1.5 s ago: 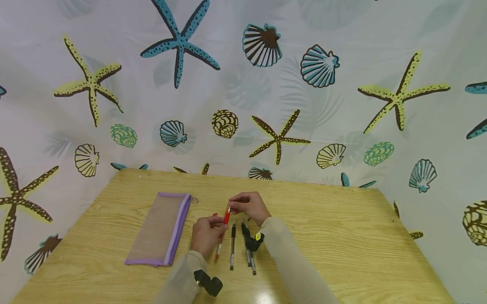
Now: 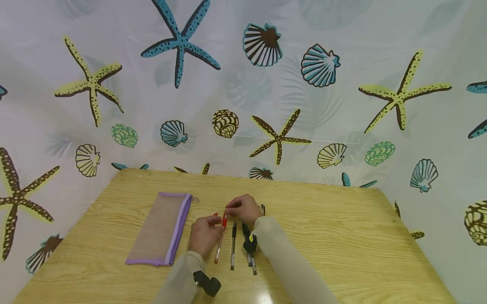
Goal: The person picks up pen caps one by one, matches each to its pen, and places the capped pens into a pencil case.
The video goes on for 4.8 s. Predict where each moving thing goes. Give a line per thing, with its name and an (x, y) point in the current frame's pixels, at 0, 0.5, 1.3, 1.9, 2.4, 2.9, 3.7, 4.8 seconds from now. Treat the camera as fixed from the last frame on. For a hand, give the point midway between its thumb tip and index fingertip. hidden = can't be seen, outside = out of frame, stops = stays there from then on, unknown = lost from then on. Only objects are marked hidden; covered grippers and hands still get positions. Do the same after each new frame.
red gel pen: (221, 237) (222, 239) (220, 241) (220, 242) (225, 218) stops
left hand: (226, 219) (227, 220) (227, 220) (230, 220) (234, 222) (236, 225) stops
right hand: (228, 207) (227, 210) (226, 211) (230, 206) (240, 201) (249, 199) (256, 199) (259, 200)

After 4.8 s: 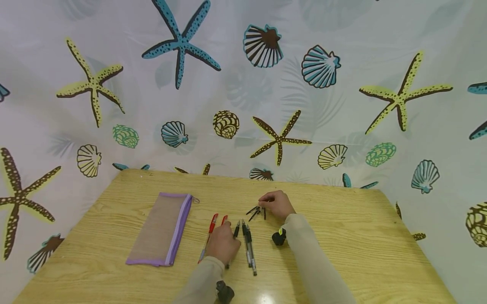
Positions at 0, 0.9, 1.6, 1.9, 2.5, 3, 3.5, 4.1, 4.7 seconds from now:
clear pen cap with black clip: (253, 210) (253, 210) (252, 209) (253, 209) (252, 208) (251, 206) (248, 204) (246, 205) (243, 207)
right hand: (260, 200) (259, 203) (257, 204) (256, 205) (256, 207) (255, 206) (253, 202) (252, 200) (249, 200)

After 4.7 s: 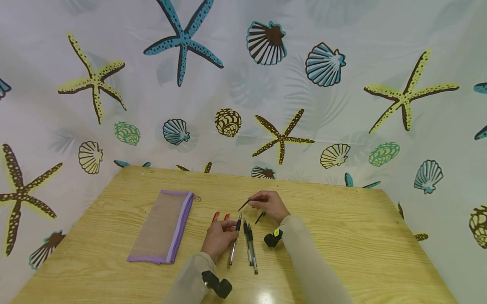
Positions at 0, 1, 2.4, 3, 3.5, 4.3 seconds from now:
clear pen cap with black clip: (244, 205) (242, 210) (241, 215) stops
right hand: (250, 198) (246, 201) (243, 204) stops

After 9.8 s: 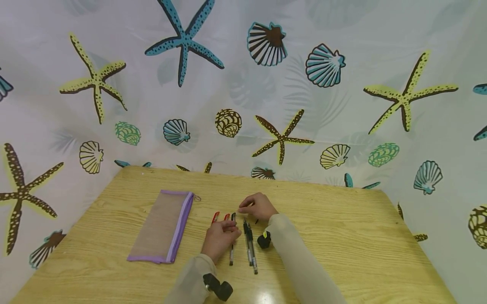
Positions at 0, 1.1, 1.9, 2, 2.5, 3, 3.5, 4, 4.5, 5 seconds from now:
left hand: (241, 223) (246, 226) (248, 229) (248, 230) (247, 230) (248, 232) (248, 231) (250, 228) (251, 227) (252, 225)
right hand: (241, 206) (256, 203) (262, 207) (263, 207) (264, 208) (265, 208) (265, 208) (264, 208) stops

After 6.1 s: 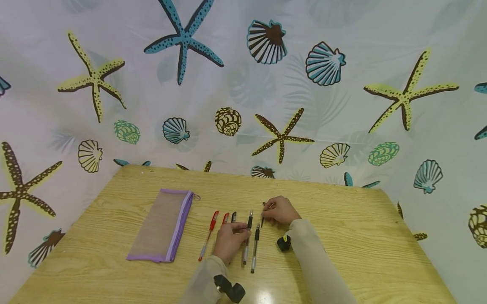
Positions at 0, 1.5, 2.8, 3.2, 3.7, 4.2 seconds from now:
clear pen cap with black clip: (263, 218) (261, 211) (255, 211) (253, 212) stops
right hand: (263, 211) (263, 203) (257, 202) (255, 203) stops

